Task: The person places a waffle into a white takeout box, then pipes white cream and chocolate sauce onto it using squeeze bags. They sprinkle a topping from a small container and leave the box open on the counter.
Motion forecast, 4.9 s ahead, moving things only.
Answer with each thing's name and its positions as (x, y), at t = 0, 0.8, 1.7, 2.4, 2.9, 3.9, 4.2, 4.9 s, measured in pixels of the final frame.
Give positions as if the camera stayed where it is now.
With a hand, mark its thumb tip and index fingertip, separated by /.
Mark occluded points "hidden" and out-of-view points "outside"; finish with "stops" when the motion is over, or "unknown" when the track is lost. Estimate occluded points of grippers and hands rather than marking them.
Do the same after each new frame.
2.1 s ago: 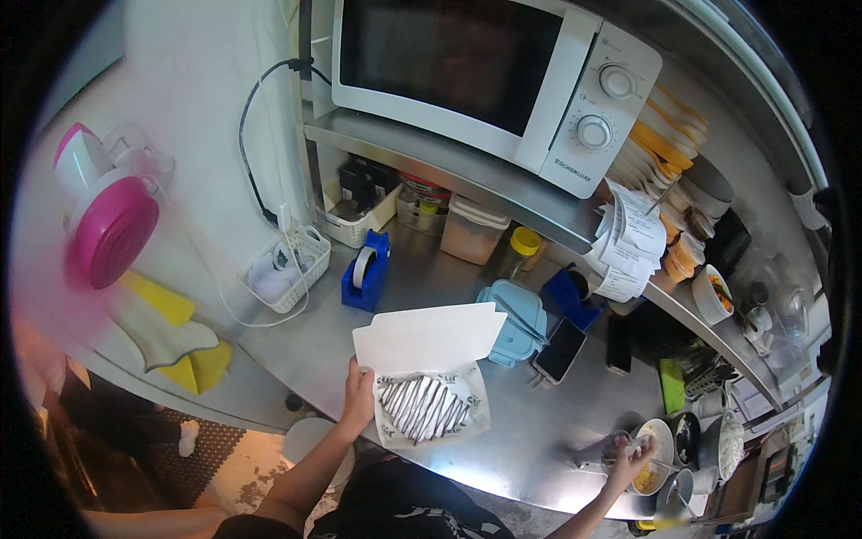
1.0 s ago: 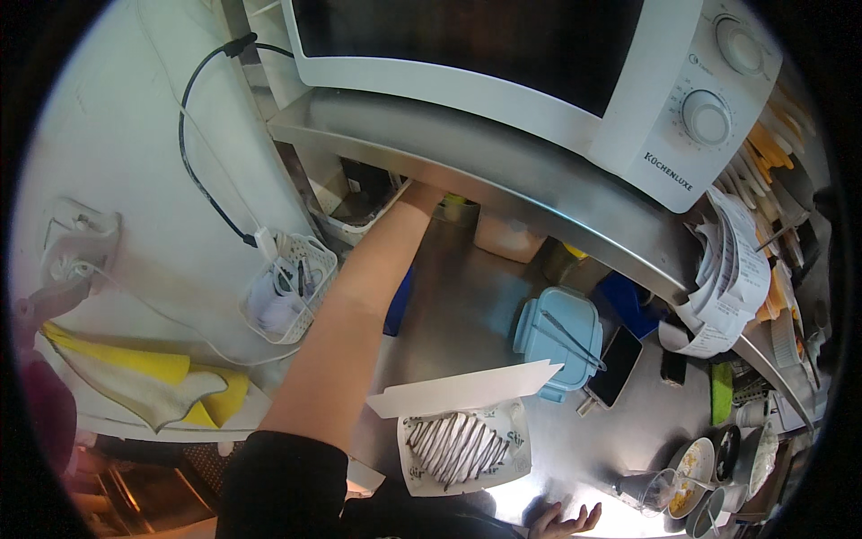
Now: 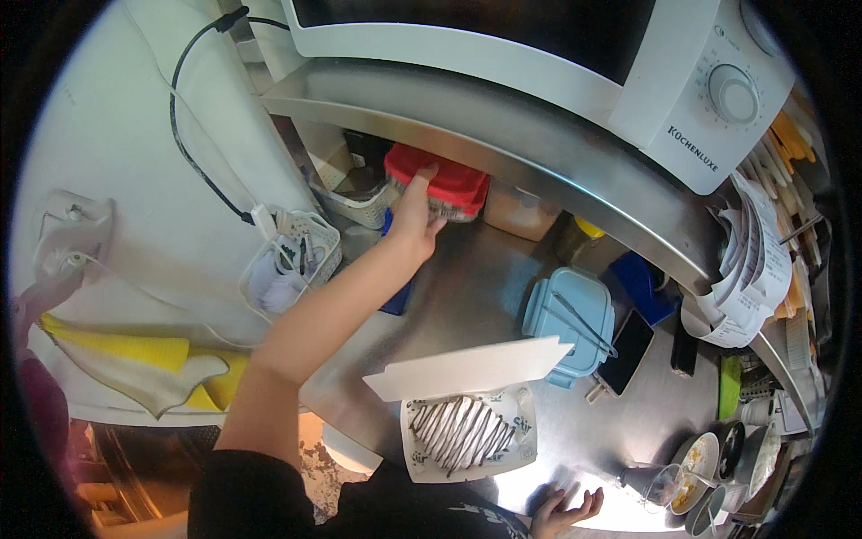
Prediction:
plastic container with red lid: (436, 185) (459, 256) stops
small clear jar of almond flakes: hidden hidden hidden hidden (281, 345) (521, 505) (517, 496) (511, 501)
round white jar lid: hidden hidden hidden hidden (261, 349) (547, 517) (539, 506) (580, 461)
left hand: (424, 165)/(426, 174) (412, 230)/(419, 235) (424, 160)/(406, 138) (387, 149)/(364, 123) (288, 337)/(219, 333) (518, 522)/(522, 477) (524, 513)/(554, 491) (508, 533)/(515, 466)
right hand: (564, 491)/(586, 489) (562, 490)/(582, 488) (551, 491)/(574, 481) (549, 484)/(568, 482) (512, 495)/(521, 491) (524, 524)/(560, 482) (515, 515)/(541, 479) (563, 458)/(577, 432)

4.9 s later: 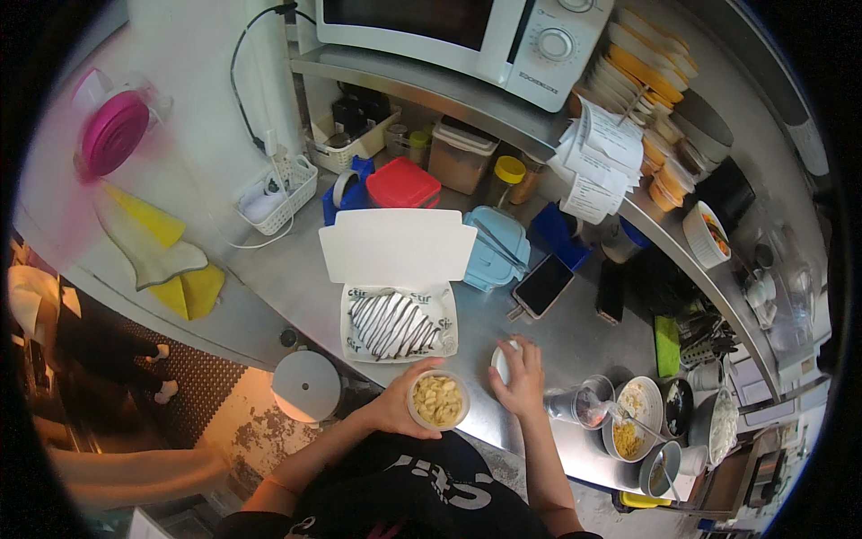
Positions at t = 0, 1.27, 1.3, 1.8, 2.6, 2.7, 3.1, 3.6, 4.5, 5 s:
small clear jar of almond flakes: (438, 400) (344, 340) (343, 337) (339, 306) (300, 326) (299, 329) (302, 331) (304, 336) (306, 342) (325, 367)
left hand: (436, 438)/(440, 363) (373, 364)/(323, 309) (371, 361)/(320, 307) (364, 330)/(315, 283) (324, 343)/(277, 308) (324, 344)/(278, 310) (327, 348)/(281, 314) (329, 352)/(283, 318) (332, 360)/(284, 323) (359, 380)/(311, 338)
right hand: (490, 372)/(501, 344) (345, 353)/(335, 344) (342, 347)/(334, 338) (338, 284)/(340, 273) (365, 300)/(366, 295) (369, 300)/(370, 294) (379, 304)/(376, 297) (383, 305)/(378, 299) (394, 303)/(387, 299) (332, 378)/(315, 363)

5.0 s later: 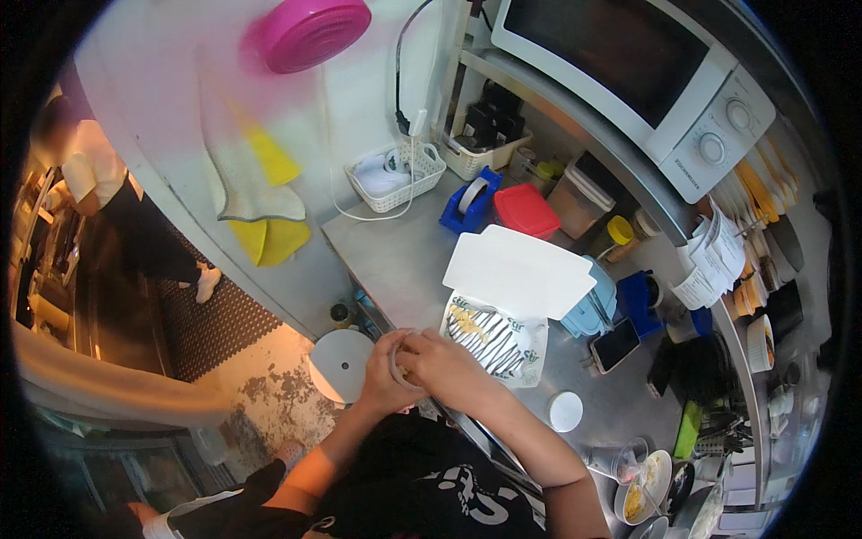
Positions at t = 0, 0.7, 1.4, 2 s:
small clear jar of almond flakes: (408, 364) (414, 335) (388, 336) (411, 353)
left hand: (436, 385)/(404, 332) (433, 360)/(394, 308) (410, 359)/(366, 308) (427, 373)/(395, 321)
right hand: (415, 378)/(402, 359) (486, 330)/(483, 321) (487, 331)/(482, 325) (457, 367)/(444, 349)

